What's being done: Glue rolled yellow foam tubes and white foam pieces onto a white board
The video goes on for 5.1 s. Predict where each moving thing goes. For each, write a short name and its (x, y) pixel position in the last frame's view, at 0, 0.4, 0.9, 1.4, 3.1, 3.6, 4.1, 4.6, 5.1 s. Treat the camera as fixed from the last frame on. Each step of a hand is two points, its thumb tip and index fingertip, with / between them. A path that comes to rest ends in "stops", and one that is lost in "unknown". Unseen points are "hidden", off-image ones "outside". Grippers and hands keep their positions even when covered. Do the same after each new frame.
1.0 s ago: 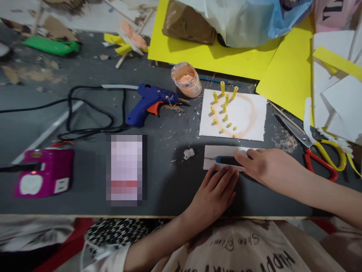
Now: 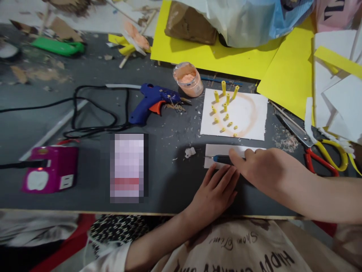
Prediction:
blue and black utility knife: (234, 160) (234, 161) (238, 161) (253, 162) hidden (304, 164) (333, 135) (318, 131) (318, 131)
white foam strip: (233, 150) (233, 150) (233, 150) (233, 150) (233, 150) (233, 150) (233, 150) (233, 150) (241, 147)
white foam strip: hidden hidden hidden hidden hidden (235, 163) (233, 168) (246, 178) (317, 100)
left hand: (235, 188)/(237, 175) (233, 187)/(237, 175) (234, 188)/(238, 173) (234, 188)/(238, 173) (234, 186)/(238, 173) (233, 187)/(238, 173) (221, 178)/(227, 166) (227, 182)/(237, 172) (215, 152)/(220, 140)
right hand: (252, 164)/(229, 151) (253, 166)/(231, 150) (264, 164)/(236, 151) (280, 165)/(254, 153) unknown

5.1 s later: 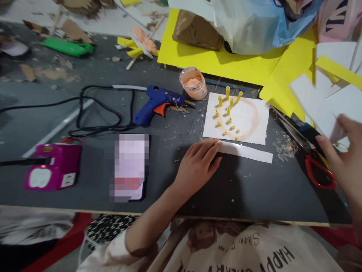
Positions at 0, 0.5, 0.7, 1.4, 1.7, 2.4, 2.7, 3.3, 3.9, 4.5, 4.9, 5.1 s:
blue and black utility knife: (314, 136) (314, 136) (314, 136) (314, 136) (314, 136) (314, 136) (314, 136) (315, 141) (323, 141) (274, 151) (268, 150) (268, 148)
white board with yellow tubes: (236, 119) (236, 119) (236, 119) (237, 117) (237, 111) stops
white foam strip: (243, 151) (247, 166) (249, 175) (217, 167) (216, 167) (229, 168) (240, 170) (237, 168) (236, 165) stops
white foam strip: (317, 108) (314, 100) stops
left hand: (216, 155)/(222, 144) (227, 175)/(231, 171) (234, 193)/(239, 189) (219, 157)/(224, 150) (221, 160)/(223, 150) (234, 162)/(232, 150) (228, 161)/(234, 157) (238, 182)/(244, 165) (230, 194)/(245, 178) (233, 194)/(242, 161) stops
right hand: (314, 140)/(336, 114) (271, 159)/(264, 144) (272, 161)/(265, 148) (261, 143)/(258, 130) (263, 134)/(257, 123) (244, 161)/(237, 153) (245, 163)/(238, 154) (297, 146)/(302, 129) (314, 142)/(320, 134) (265, 155)/(258, 145) (258, 152)/(252, 145) (259, 151)/(252, 143)

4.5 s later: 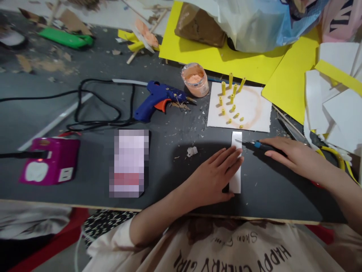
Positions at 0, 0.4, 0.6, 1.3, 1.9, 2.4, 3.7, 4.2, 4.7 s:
blue and black utility knife: (275, 150) (269, 149) (269, 148) (267, 144) (261, 143) (261, 143) (271, 145) (273, 146) (282, 152)
right hand: (265, 154)/(258, 144) (258, 151)/(252, 144) (259, 150)/(252, 142) (258, 146)/(255, 140) (254, 143)/(262, 146) (258, 145)/(265, 148) (264, 146)/(268, 146) (266, 148)/(268, 146) (275, 154)/(270, 147)

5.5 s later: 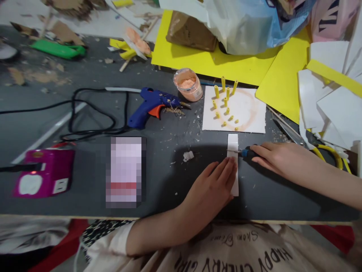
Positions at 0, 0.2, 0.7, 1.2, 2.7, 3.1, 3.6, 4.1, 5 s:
blue and black utility knife: (261, 156) (261, 155) (258, 154) (257, 153) (274, 155) (313, 148) (316, 145) stops
white foam strip: (233, 165) (233, 165) (233, 165) (233, 165) (233, 165) (233, 165) (233, 165) (230, 166) (233, 176)
left hand: (230, 191)/(237, 164) (231, 191)/(236, 164) (231, 191)/(236, 165) (231, 189)/(237, 165) (230, 191)/(236, 166) (230, 189)/(236, 165) (228, 161)/(225, 144) (232, 152)/(234, 137) (226, 148)/(234, 142)
right hand: (252, 158)/(253, 151) (253, 157)/(255, 152) (253, 155)/(261, 156) (256, 154)/(260, 156) (267, 158)/(266, 150) (295, 150)/(302, 133) (262, 147)/(262, 140) (239, 150)/(238, 145) (233, 160)/(233, 147)

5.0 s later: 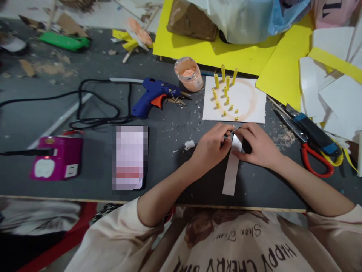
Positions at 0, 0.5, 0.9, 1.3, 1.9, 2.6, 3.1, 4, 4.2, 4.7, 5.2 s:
blue hot glue gun: (158, 91) (158, 91) (158, 91) (158, 91) (158, 91) (150, 85) (186, 109) (200, 120) (201, 120) (200, 118) (203, 124)
white foam strip: (232, 165) (228, 178) stops
small white foam square: hidden (251, 131) (241, 130) (240, 133) (249, 124) (252, 122) (248, 121) (243, 124) (243, 124) (246, 122) (246, 121)
small white foam square: hidden (244, 136) (231, 133) (231, 134) (231, 145) stops
left hand: (226, 137)/(234, 132) (236, 137)/(236, 136) (232, 134)/(232, 136) (232, 135)/(232, 138) (226, 129)/(225, 134) (153, 106)/(133, 89) (202, 119)/(189, 113) (205, 127)/(198, 128) (206, 127)/(198, 128) (204, 125)/(196, 125) (209, 130)/(201, 131)
right hand: (233, 149)/(233, 137) (237, 137)/(241, 129) (238, 133)/(238, 126) (237, 136)/(240, 133) (243, 131)/(245, 117) (248, 129)/(251, 117) (246, 129)/(248, 115) (243, 131)/(246, 120) (243, 131)/(246, 119) (245, 130)/(247, 116) (244, 128)/(250, 117)

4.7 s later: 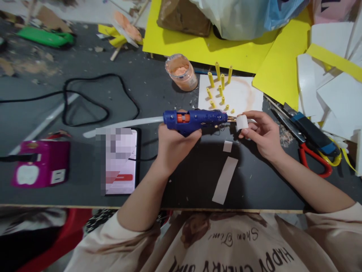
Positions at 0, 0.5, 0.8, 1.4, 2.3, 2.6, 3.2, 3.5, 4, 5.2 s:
blue hot glue gun: (193, 119) (197, 125) (199, 126) (198, 124) (167, 111) (167, 111) (169, 111) stops
small white foam square: (242, 122) (242, 122) (241, 121) (245, 119) (238, 116) stops
left hand: (198, 127)/(189, 126) (204, 131)/(196, 133) (205, 133)/(197, 136) (202, 132)/(193, 137) (185, 117)/(169, 116) (184, 117)/(170, 113) (186, 117)/(168, 112) (185, 117)/(168, 112) (185, 116)/(170, 112) (187, 117)/(172, 113)
right hand: (241, 131)/(243, 116) (240, 130)/(247, 118) (240, 131)/(245, 118) (243, 128)/(250, 116) (243, 119)/(238, 114) stops

